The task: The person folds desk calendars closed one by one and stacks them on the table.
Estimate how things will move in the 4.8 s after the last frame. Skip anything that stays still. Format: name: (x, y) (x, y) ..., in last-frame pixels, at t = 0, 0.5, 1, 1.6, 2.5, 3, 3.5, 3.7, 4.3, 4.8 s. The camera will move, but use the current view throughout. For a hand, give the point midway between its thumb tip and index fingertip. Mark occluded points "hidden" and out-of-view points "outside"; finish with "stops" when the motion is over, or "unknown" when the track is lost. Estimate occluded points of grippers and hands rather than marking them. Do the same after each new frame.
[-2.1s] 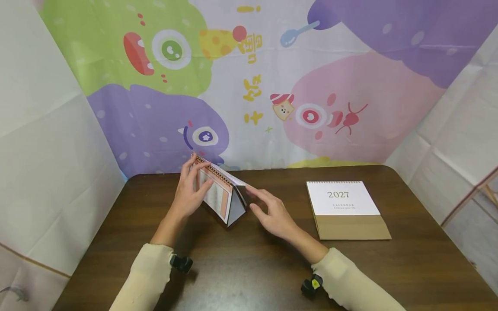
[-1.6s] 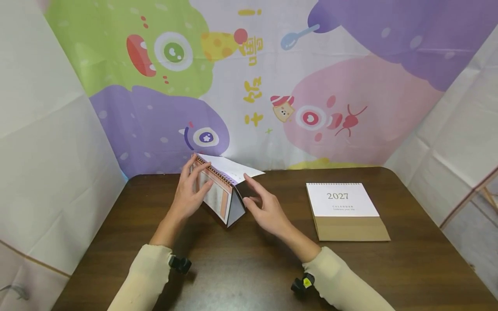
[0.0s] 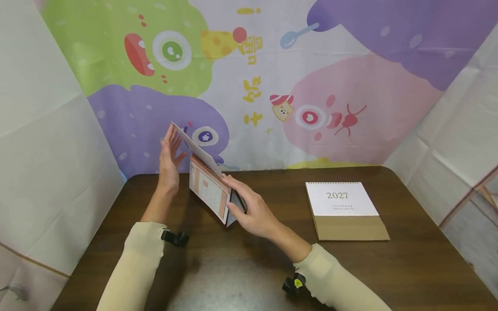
left hand: (171, 131) (161, 136) (151, 147) (155, 159) (180, 168) (184, 161) (194, 161) (196, 161) (199, 161) (203, 163)
right hand: (224, 190) (223, 193) (222, 197) (223, 205) (224, 208) (238, 202) (243, 197) stops

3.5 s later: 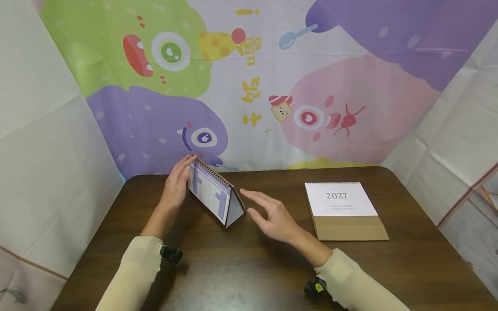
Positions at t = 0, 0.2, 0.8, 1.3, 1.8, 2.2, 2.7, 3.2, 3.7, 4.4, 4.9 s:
left hand: (193, 162) (195, 161) (199, 162) (202, 164) (204, 164) (205, 163) stops
right hand: (242, 198) (242, 198) (238, 199) (239, 199) (239, 199) (239, 199) (241, 198) (242, 196) (244, 194) (238, 191) (236, 190)

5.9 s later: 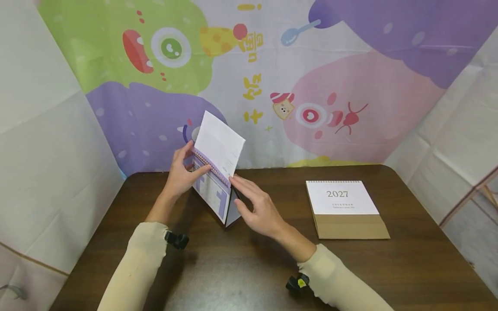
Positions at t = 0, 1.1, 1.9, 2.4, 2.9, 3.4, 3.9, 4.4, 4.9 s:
left hand: (201, 154) (173, 141) (158, 157) (167, 164) (181, 172) (181, 166) (184, 159) (191, 156) (191, 156)
right hand: (231, 188) (225, 195) (224, 202) (225, 203) (226, 209) (233, 206) (240, 199) (243, 197) (240, 202)

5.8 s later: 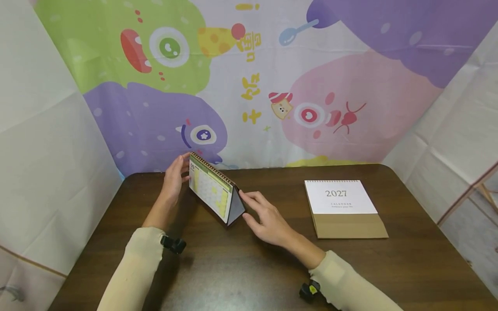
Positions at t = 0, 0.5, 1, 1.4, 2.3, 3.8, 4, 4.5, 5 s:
brown 2027 desk calendar: (215, 188) (216, 190) (215, 189) (214, 189) (214, 187) (207, 187) (205, 188) (205, 191) (209, 190)
left hand: (186, 155) (187, 155) (185, 152) (186, 149) (187, 146) (159, 158) (160, 160) (174, 170) (186, 177)
right hand: (240, 200) (240, 199) (235, 196) (230, 197) (231, 192) (226, 203) (225, 204) (227, 216) (227, 217)

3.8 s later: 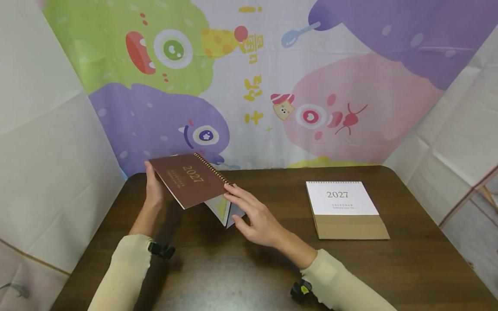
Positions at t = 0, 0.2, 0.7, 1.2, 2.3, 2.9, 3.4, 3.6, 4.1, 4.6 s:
left hand: (162, 158) (162, 160) (176, 170) (188, 178) (189, 171) stops
right hand: (227, 203) (227, 204) (228, 216) (228, 217) (235, 201) (232, 194) (231, 191) (231, 191) (233, 191) (238, 189)

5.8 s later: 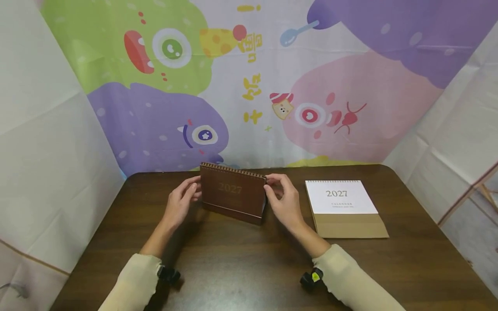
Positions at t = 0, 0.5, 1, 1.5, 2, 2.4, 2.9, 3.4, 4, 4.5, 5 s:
brown 2027 desk calendar: (233, 193) (242, 192) (251, 192) (255, 192) (255, 192) (255, 192) (257, 194) (257, 196) (260, 204) (260, 207) (262, 211)
left hand: (198, 179) (206, 182) (215, 187) (217, 188) (219, 181) (221, 182) (222, 183) (222, 184) (226, 188) (230, 195) (232, 197)
right hand: (262, 180) (273, 177) (283, 174) (286, 172) (286, 172) (284, 174) (285, 172) (283, 172) (284, 179) (281, 184) (280, 188)

